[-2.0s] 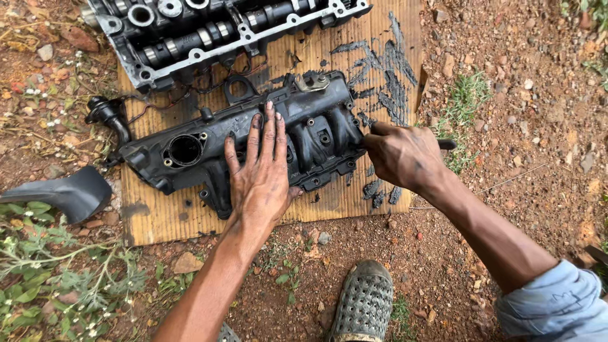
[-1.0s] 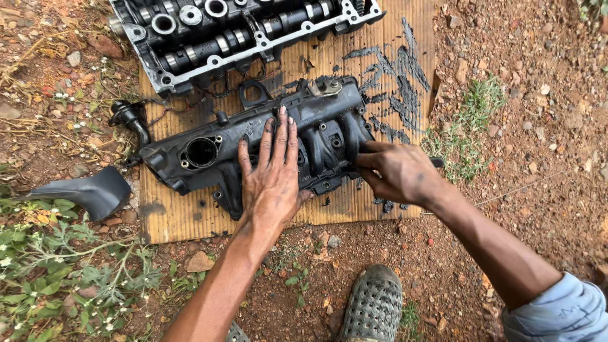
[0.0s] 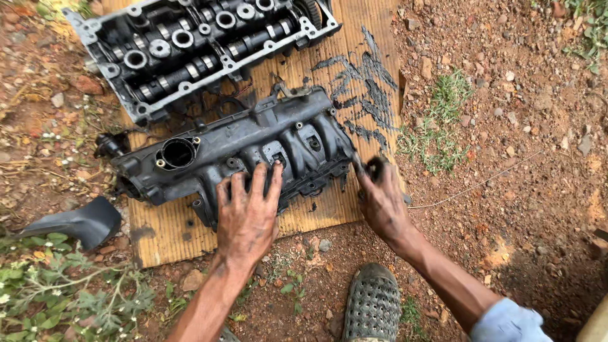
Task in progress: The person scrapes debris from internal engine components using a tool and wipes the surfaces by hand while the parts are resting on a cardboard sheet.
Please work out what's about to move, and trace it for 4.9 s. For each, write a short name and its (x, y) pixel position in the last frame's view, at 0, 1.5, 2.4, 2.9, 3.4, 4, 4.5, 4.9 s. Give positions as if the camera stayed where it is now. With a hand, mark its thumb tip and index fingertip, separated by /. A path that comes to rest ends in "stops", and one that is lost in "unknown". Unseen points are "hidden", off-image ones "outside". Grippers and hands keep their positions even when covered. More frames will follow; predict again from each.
black plastic intake manifold: (237, 150) (246, 153) (259, 181) (242, 182) (243, 170) stops
thin metal scraper with dark handle: (380, 179) (381, 165) (374, 147) (312, 175) (346, 111) (353, 91) (309, 145) (335, 113)
left hand: (264, 212)/(275, 166) (269, 216)/(273, 168) (239, 198)/(207, 152) (267, 208)/(210, 130) (251, 194)/(206, 143) stops
right hand: (372, 189)/(355, 160) (389, 171)/(380, 179) (389, 161)/(378, 156) (316, 174)/(319, 183) (351, 127)/(343, 134) (353, 103)/(347, 114) (325, 143)/(329, 132) (323, 128)/(327, 137)

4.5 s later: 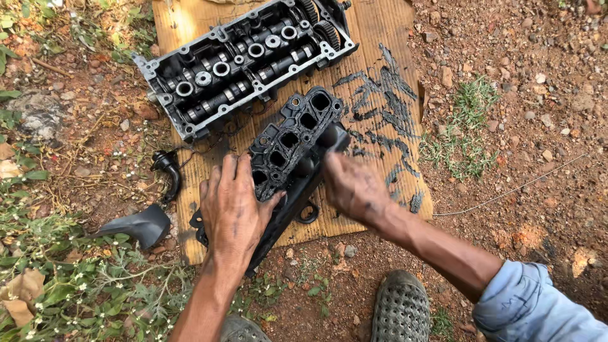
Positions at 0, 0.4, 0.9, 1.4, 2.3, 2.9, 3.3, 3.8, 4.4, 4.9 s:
thin metal scraper with dark handle: (333, 157) (354, 126) (362, 115) (346, 138) (347, 141) (358, 136) (361, 130) (362, 132) (352, 120) (317, 149)
left hand: (284, 196)/(244, 156) (282, 198)/(243, 158) (289, 195)/(249, 139) (298, 178)/(263, 121) (306, 169)/(286, 107) (306, 173)/(287, 111) (306, 176)/(285, 113) (305, 180)/(282, 117) (299, 179)/(272, 117) (294, 187)/(254, 124)
right hand: (346, 154)/(350, 144) (342, 141)/(348, 149) (364, 127)/(368, 131) (350, 140)/(357, 150) (355, 147)/(360, 157) (357, 142)/(362, 158) (356, 142)/(360, 151) (362, 135)/(361, 143) (353, 140)/(348, 117) (334, 167)/(317, 137)

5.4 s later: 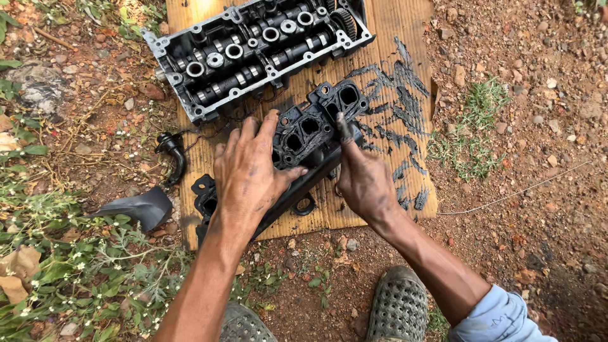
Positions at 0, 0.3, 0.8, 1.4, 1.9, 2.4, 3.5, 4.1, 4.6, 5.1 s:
thin metal scraper with dark handle: (344, 130) (359, 97) (360, 98) (358, 91) (361, 99) (394, 91) (384, 96) (398, 108) stops
left hand: (302, 179)/(271, 116) (301, 179)/(269, 115) (299, 176)/(265, 112) (302, 176)/(269, 113) (300, 177)/(268, 113) (302, 173)/(271, 109) (302, 151)/(305, 106) (305, 149)/(311, 107) (307, 152)/(311, 106) (314, 167)/(316, 106)
right hand: (341, 159)/(332, 125) (358, 130)/(348, 93) (351, 136)/(332, 106) (355, 137)/(346, 98) (351, 138)/(338, 103) (420, 99)/(403, 85) (419, 90)/(414, 89) (424, 98)/(437, 109) (429, 97)/(430, 109) (405, 109)/(416, 124)

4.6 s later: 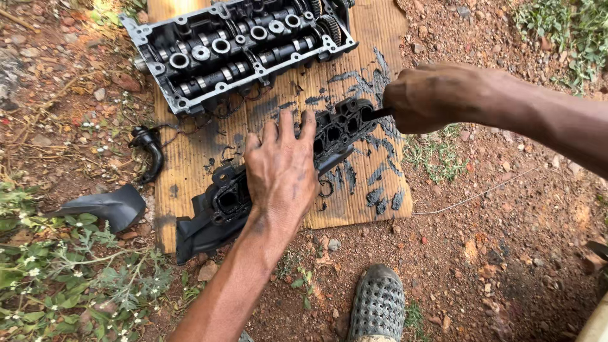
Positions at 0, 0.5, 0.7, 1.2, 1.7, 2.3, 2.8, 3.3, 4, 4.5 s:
black plastic intake manifold: (274, 174) (275, 172) (280, 167) (284, 170) (278, 171) (274, 172) (278, 167) (280, 161) (269, 165) (267, 165)
thin metal scraper with dark handle: (383, 113) (385, 117) (392, 102) (382, 111) (379, 116) (371, 112) (379, 109) (381, 115) (352, 109) (350, 118)
left hand: (295, 153)/(302, 107) (302, 169)/(307, 108) (309, 172)/(305, 108) (312, 167)/(311, 110) (303, 166)/(306, 109) (295, 153)/(305, 104) (306, 174)/(290, 108) (305, 175)/(289, 106) (303, 172)/(286, 102) (298, 174)/(279, 102)
right hand: (410, 104)/(410, 115) (390, 113)/(400, 128) (392, 98)/(406, 115) (406, 102)/(385, 110) (414, 122)/(394, 106) (387, 109)/(396, 114) (411, 119)/(380, 108) (376, 130)/(371, 116) (365, 128)/(360, 118) (356, 129)/(345, 124)

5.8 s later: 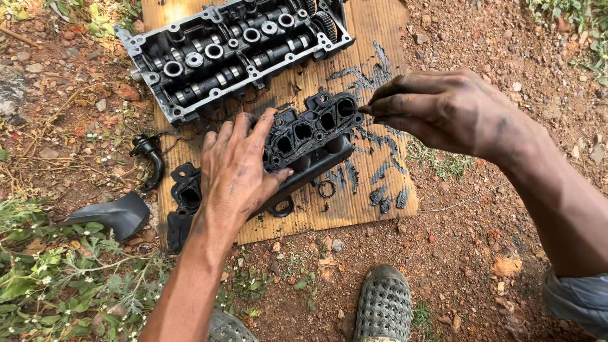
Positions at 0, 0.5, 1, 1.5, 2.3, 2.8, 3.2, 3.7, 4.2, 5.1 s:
black plastic intake manifold: (264, 166) (267, 168) (265, 169) (257, 171) (253, 171) (247, 174) (248, 178) (244, 175) (251, 171) (248, 169)
thin metal scraper with dark handle: (374, 110) (381, 95) (367, 90) (352, 135) (315, 150) (316, 137) (313, 128) (318, 125) (309, 153) (306, 137)
left hand: (290, 178)/(269, 111) (294, 178)/(270, 112) (291, 185)/(270, 118) (288, 180)/(272, 110) (280, 184)/(267, 112) (284, 187)/(266, 114) (279, 189)/(269, 115) (278, 192)/(261, 118) (268, 183)/(251, 134) (267, 185)/(224, 130)
right hand: (387, 128)/(376, 113) (379, 103)/(374, 93) (379, 88)/(378, 79) (373, 155)/(365, 140) (318, 160)/(309, 146) (320, 152)/(321, 140) (319, 131)/(319, 127) (311, 142)/(313, 140) (327, 166)/(321, 154) (310, 149)/(311, 138)

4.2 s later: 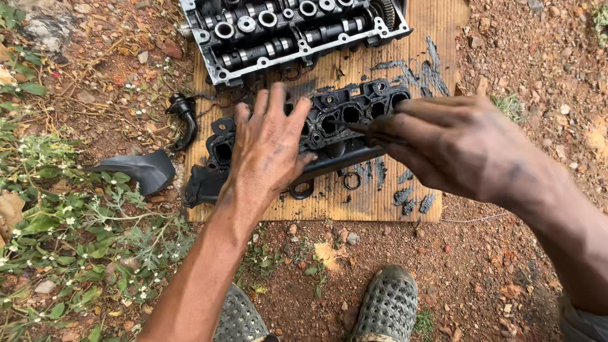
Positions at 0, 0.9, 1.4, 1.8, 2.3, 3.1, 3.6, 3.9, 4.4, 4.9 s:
thin metal scraper with dark handle: (371, 131) (372, 112) (396, 130) (391, 125) (400, 114) (366, 106) (373, 114) (379, 134) (387, 137) (388, 145)
left hand: (309, 157)/(302, 104) (309, 158)/(278, 94) (328, 142)/(314, 72) (333, 143)/(319, 74) (331, 143)/(315, 73) (328, 145)/(325, 82) (318, 147)/(328, 93) (318, 138)/(332, 98) (318, 128)/(330, 96) (320, 129)/(331, 96)
right hand: (387, 147)/(382, 133) (374, 126)/(376, 115) (412, 149)/(410, 129) (399, 139)/(401, 122) (412, 121)/(409, 106) (403, 113)/(397, 95) (422, 131)/(400, 106) (409, 148)/(391, 127) (432, 150)/(409, 139) (422, 166)/(406, 151)

